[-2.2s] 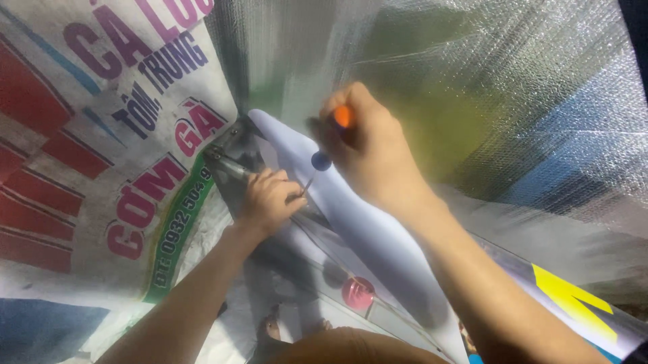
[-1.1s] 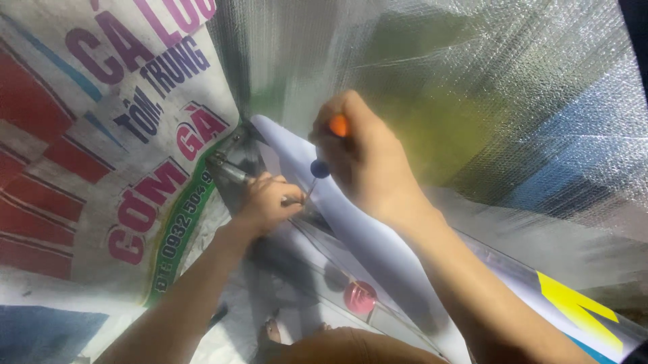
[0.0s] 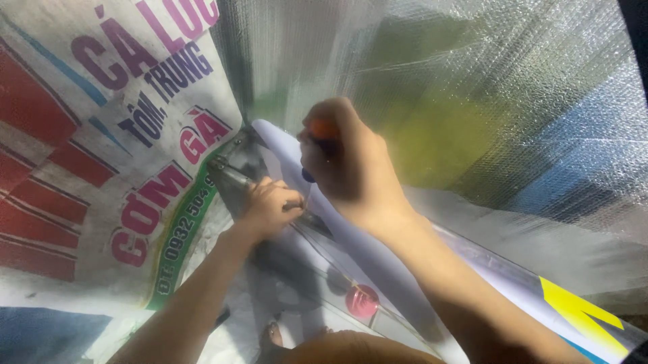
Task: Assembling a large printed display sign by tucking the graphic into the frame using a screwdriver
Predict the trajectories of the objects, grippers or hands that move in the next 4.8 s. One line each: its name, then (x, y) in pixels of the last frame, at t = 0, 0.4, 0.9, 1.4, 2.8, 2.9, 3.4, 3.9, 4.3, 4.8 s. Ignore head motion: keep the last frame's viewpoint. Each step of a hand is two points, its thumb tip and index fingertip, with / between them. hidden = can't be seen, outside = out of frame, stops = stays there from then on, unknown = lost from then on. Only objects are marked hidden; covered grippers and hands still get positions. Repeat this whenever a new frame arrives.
right hand: (311, 151)/(313, 125) (315, 138)/(337, 122) (315, 142)/(324, 124) (313, 162)/(316, 147) (304, 143)/(317, 122) (305, 144)/(311, 124) (306, 146)/(322, 119) (311, 143)/(322, 105) (306, 142)/(310, 133) (306, 155)/(315, 123)

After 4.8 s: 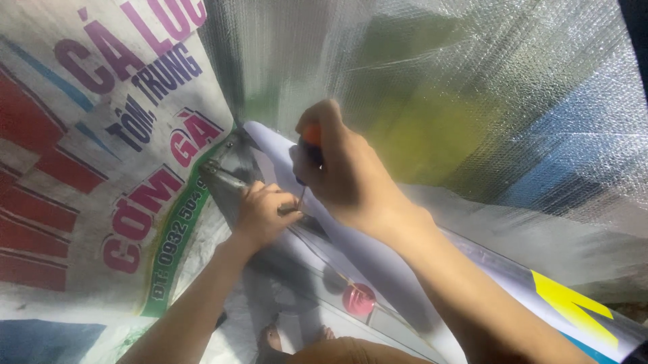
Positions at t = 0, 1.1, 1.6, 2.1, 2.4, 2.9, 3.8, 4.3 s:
screwdriver with blue and orange handle: (307, 167) (307, 172) (310, 171) (311, 167) (308, 150) (297, 153) (305, 152) (304, 155)
left hand: (299, 216)/(295, 206) (301, 214)/(297, 208) (295, 218)/(296, 210) (296, 214)/(299, 204) (302, 216)/(301, 192) (295, 222)/(300, 193) (292, 230)/(303, 192) (295, 227)/(305, 193)
right hand: (300, 159)/(309, 127) (288, 150)/(313, 133) (309, 149)/(296, 145) (312, 150)/(304, 121) (294, 124)/(302, 119) (289, 145)/(297, 125) (301, 141)/(303, 128) (307, 150)/(305, 136)

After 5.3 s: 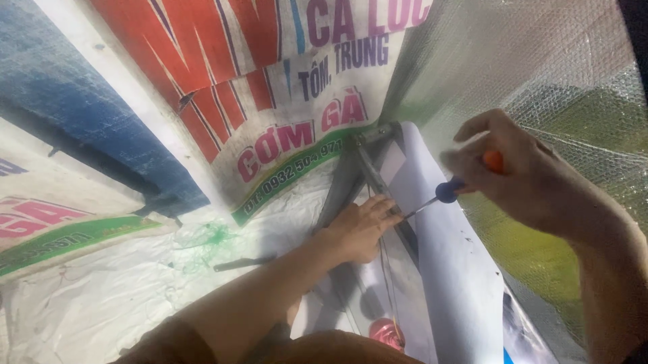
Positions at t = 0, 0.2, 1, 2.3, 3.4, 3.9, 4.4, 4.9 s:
screwdriver with blue and orange handle: (456, 187) (460, 185) (465, 194) (465, 203) (468, 201) (464, 208) (466, 195) (493, 221)
left hand: (369, 238)/(398, 213) (370, 241)/(399, 214) (370, 245)/(398, 216) (386, 226)/(392, 217) (386, 218)/(370, 202) (379, 219)/(392, 220) (370, 221)/(378, 219) (380, 237)/(378, 234)
right hand: (458, 169)/(465, 152) (464, 174)/(475, 136) (477, 163)/(476, 141) (482, 190)/(478, 139) (481, 177)/(484, 145) (474, 204)/(480, 163) (463, 170)/(504, 161) (495, 186)/(516, 190)

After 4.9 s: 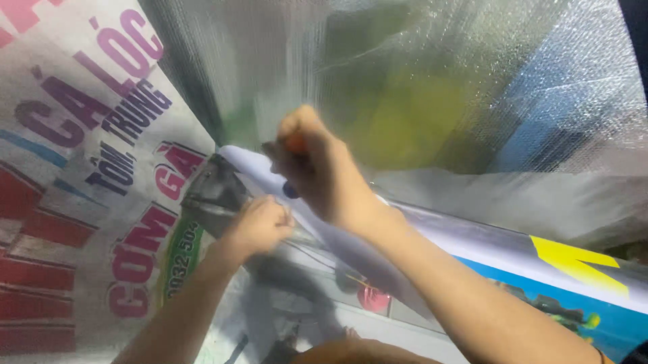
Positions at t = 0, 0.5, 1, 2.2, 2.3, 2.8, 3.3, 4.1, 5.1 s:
screwdriver with blue and orange handle: (293, 181) (317, 163) (338, 161) (359, 161) (351, 163) (350, 153) (348, 156) (341, 154) (336, 152)
left hand: (287, 229)/(287, 226) (303, 222)/(304, 218) (316, 215)/(314, 213) (313, 210)/(315, 208) stops
right hand: (270, 154)/(285, 146) (305, 145)/(328, 130) (333, 145)/(348, 130) (358, 140)/(367, 131) (351, 149)/(346, 135) (348, 125)/(360, 113) (346, 126)/(365, 122) (342, 128)/(347, 110) (334, 128)/(342, 109)

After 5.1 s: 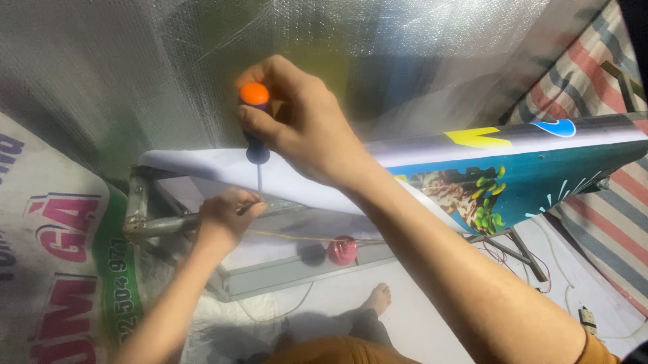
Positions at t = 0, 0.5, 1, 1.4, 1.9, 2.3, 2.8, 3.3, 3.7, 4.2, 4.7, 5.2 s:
screwdriver with blue and orange handle: (257, 145) (249, 150) (257, 146) (256, 143) (258, 144) (368, 110) hidden hidden hidden hidden hidden hidden
right hand: (242, 116)/(243, 89) (226, 127)/(226, 101) (247, 122)/(231, 92) (242, 110)/(234, 81) (246, 115)/(242, 80) (353, 63)/(346, 42) (336, 226)/(340, 185) (338, 237)/(340, 187) stops

